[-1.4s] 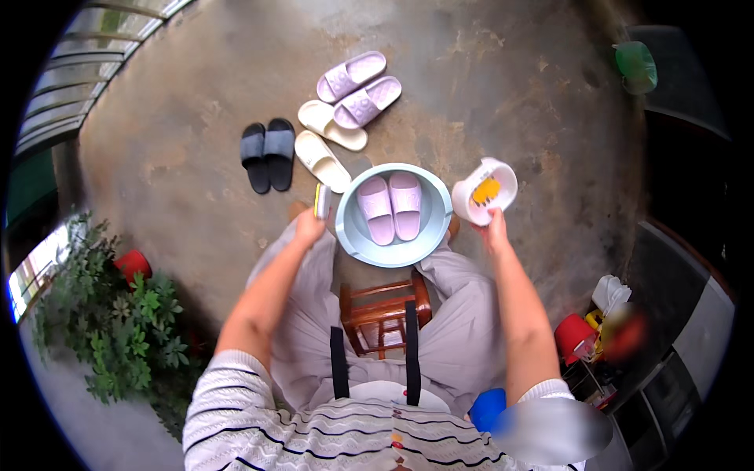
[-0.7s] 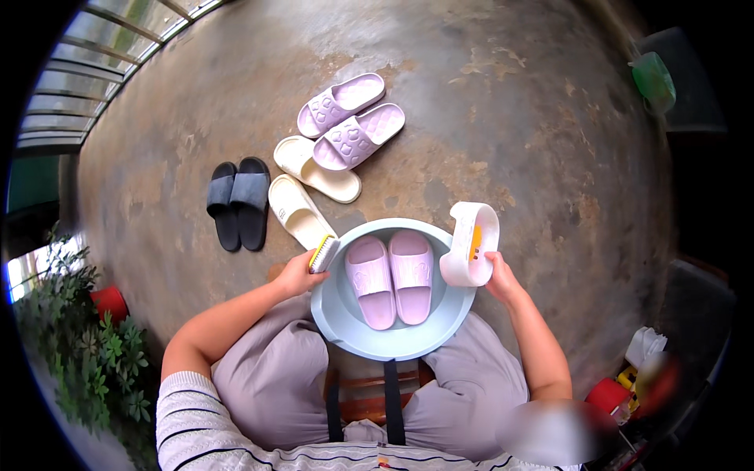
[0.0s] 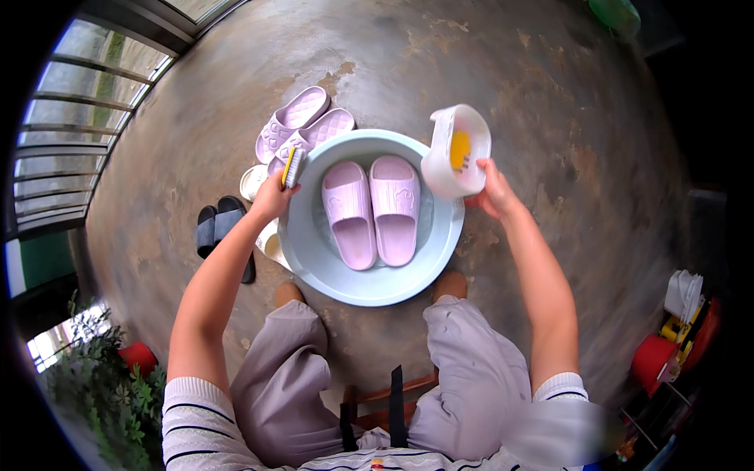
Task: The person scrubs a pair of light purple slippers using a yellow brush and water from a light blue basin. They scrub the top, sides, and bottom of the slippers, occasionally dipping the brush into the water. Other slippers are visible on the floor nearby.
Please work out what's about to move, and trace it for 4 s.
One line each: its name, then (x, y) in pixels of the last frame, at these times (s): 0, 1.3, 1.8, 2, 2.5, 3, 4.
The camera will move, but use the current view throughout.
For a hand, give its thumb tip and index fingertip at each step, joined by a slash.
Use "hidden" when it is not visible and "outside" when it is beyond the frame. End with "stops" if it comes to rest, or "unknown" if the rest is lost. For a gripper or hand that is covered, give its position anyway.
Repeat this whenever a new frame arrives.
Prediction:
yellow scrub brush with red handle: (291, 170) (414, 191) (505, 202) (497, 196) (403, 227) (392, 230) (420, 205)
white soap dish with yellow soap: (457, 151) (487, 193) stops
left hand: (298, 187)/(293, 173) (405, 217)/(406, 202) (459, 267)/(472, 248) (467, 269)/(485, 254) (372, 232)/(396, 211) (371, 221)/(385, 210) (382, 185)/(392, 163)
right hand: (479, 158)/(458, 160) (431, 216)/(428, 180) (505, 214)/(512, 191) (498, 207)/(500, 178) (407, 234)/(403, 224) (404, 238)/(388, 220) (431, 219)/(420, 195)

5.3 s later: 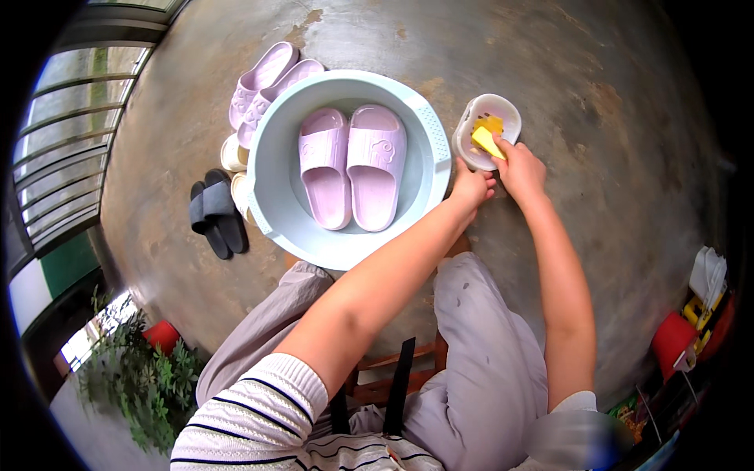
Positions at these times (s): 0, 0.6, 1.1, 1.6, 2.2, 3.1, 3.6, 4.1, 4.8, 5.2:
yellow scrub brush with red handle: (491, 145) (494, 128) (476, 130) (427, 110) (391, 82) (405, 138) (392, 176) (388, 173) (394, 170) (399, 159)
light purple ribbed slipper: (376, 166) (382, 159) (347, 143) (310, 165) (350, 163) (354, 179) (352, 200) (363, 209) (360, 198) (353, 198)
left hand: (480, 170)/(459, 157) (369, 143)/(377, 145) (321, 117)/(348, 117) (295, 171)/(314, 152) (324, 182)/(328, 154) (330, 194)/(334, 174) (326, 210)/(336, 189) (337, 219)/(347, 203) (332, 205)/(343, 179) (329, 194)/(353, 154)
right hand: (496, 161)/(495, 138) (491, 146)/(499, 113) (474, 149)/(484, 110) (406, 161)/(443, 83) (380, 126)/(405, 64) (423, 158)/(395, 131) (408, 179)/(394, 158) (397, 181)/(404, 160) (397, 176)/(398, 136) (404, 166)/(421, 143)

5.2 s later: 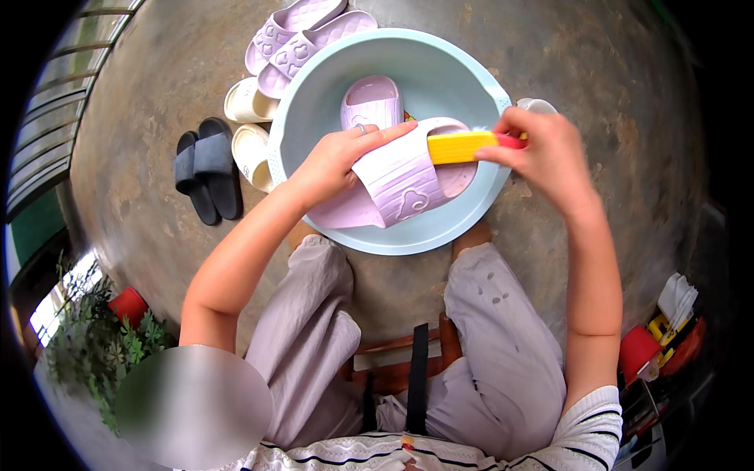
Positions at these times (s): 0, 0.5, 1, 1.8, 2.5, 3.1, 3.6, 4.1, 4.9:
yellow scrub brush with red handle: (471, 146) (453, 165) (452, 170) (453, 167) (489, 132) (473, 151) (484, 146) (465, 168) (491, 150)
left hand: (370, 167)/(413, 128) (372, 174)/(416, 140) (384, 167)/(411, 125) (379, 163)/(411, 122) (376, 159)/(405, 122) (387, 170)/(416, 131) (377, 164)/(403, 119) (365, 167)/(395, 124) (386, 172)/(414, 129)
right hand: (478, 155)/(497, 136) (457, 175)/(483, 152) (458, 176)/(487, 154) (457, 172)/(485, 152) (484, 139)/(516, 125) (473, 156)/(504, 138) (485, 151)/(514, 139) (473, 175)/(508, 159) (487, 158)/(522, 149)

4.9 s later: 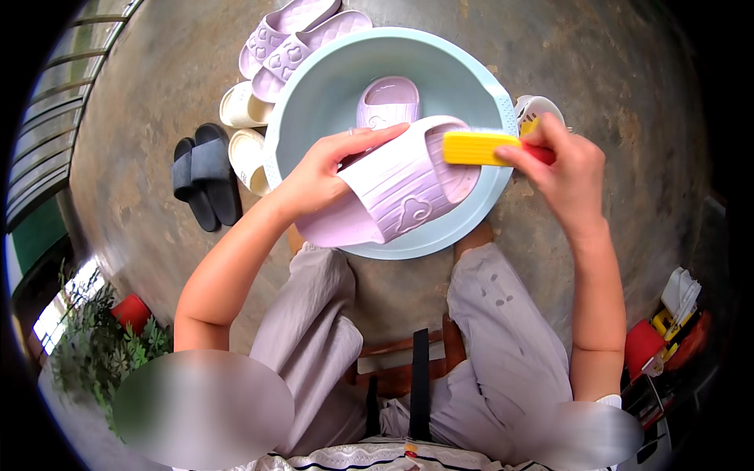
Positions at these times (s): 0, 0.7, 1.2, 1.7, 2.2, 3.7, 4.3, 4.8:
yellow scrub brush with red handle: (491, 148) (551, 131) (542, 142) (533, 155) (551, 144) (456, 151) (479, 160) (459, 173)
light purple ribbed slipper: (391, 183) (391, 165) (401, 166) (397, 168) (398, 168) hidden (397, 167) (408, 173)
left hand: (384, 174)/(411, 129) (374, 164)/(395, 115) stops
right hand: (487, 157)/(523, 147) (559, 139)/(567, 133) (547, 158)/(551, 140) (543, 163)/(543, 147) (551, 158)/(555, 143) (480, 149)/(474, 135) (502, 164)/(495, 151) (490, 168)/(478, 154)

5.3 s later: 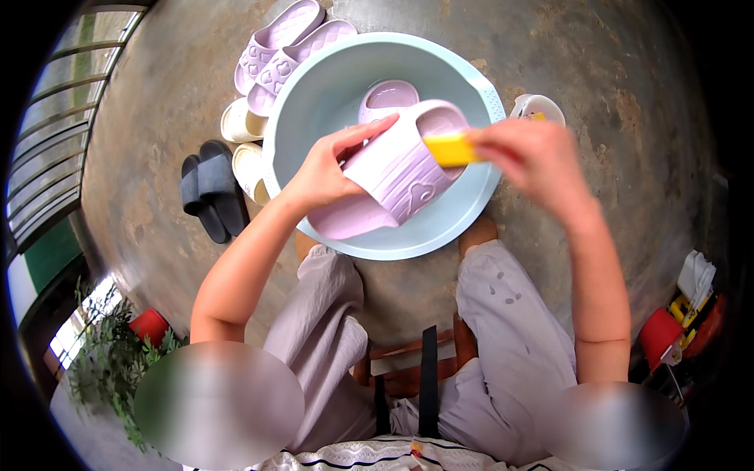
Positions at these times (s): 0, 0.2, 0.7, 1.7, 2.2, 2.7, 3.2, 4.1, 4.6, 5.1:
yellow scrub brush with red handle: (459, 150) (474, 149) (476, 94) (430, 117) (462, 154) (447, 158) (392, 160) (409, 158) (460, 142) (434, 160)
light purple ribbed slipper: (392, 172) (383, 166) (363, 125) (392, 180) (404, 173) (402, 181) (415, 176) (393, 167) (376, 160) (388, 182)
left hand: (381, 184)/(393, 122) (375, 180)/(385, 117) (348, 117)/(315, 76) (302, 148)/(344, 136) (332, 166)/(365, 139) (333, 184)/(363, 150) (337, 181)/(362, 148) (311, 176)/(338, 140) (281, 176)/(313, 148) (317, 188)/(349, 154)
right hand: (484, 152)/(477, 141) (480, 155)/(473, 146) (480, 126)/(494, 96) (465, 161)/(442, 102) (476, 164)/(468, 140) (447, 162)/(471, 150) (436, 167)/(454, 162) (425, 160)/(442, 154) (489, 149)/(507, 145) (439, 160)/(454, 152)

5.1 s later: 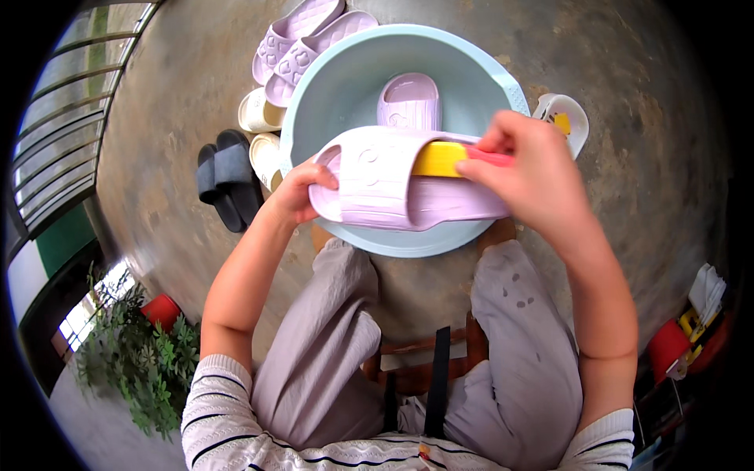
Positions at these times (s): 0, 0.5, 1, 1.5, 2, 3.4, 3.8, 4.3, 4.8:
yellow scrub brush with red handle: (455, 159) (470, 161) hidden (443, 236) (409, 191) (459, 191) stops
light purple ribbed slipper: (406, 178) (410, 172) (416, 460) (437, 236) (376, 190) (407, 180) stops
left hand: (333, 183)/(367, 149) (325, 178)/(369, 128) (235, 284)/(309, 164) (364, 192)/(372, 155) (359, 175)/(339, 152) (560, 310)/(562, 305) (510, 397)/(516, 393) (241, 442)/(225, 442) (225, 373)/(222, 359)
right hand: (460, 159)/(475, 151) (476, 152)/(510, 137) (638, 396)/(690, 341) (494, 197)/(487, 175) (443, 169)/(452, 146) (566, 345)/(571, 344) (566, 389)/(570, 386) (381, 447)/(380, 451) (283, 364)/(278, 350)

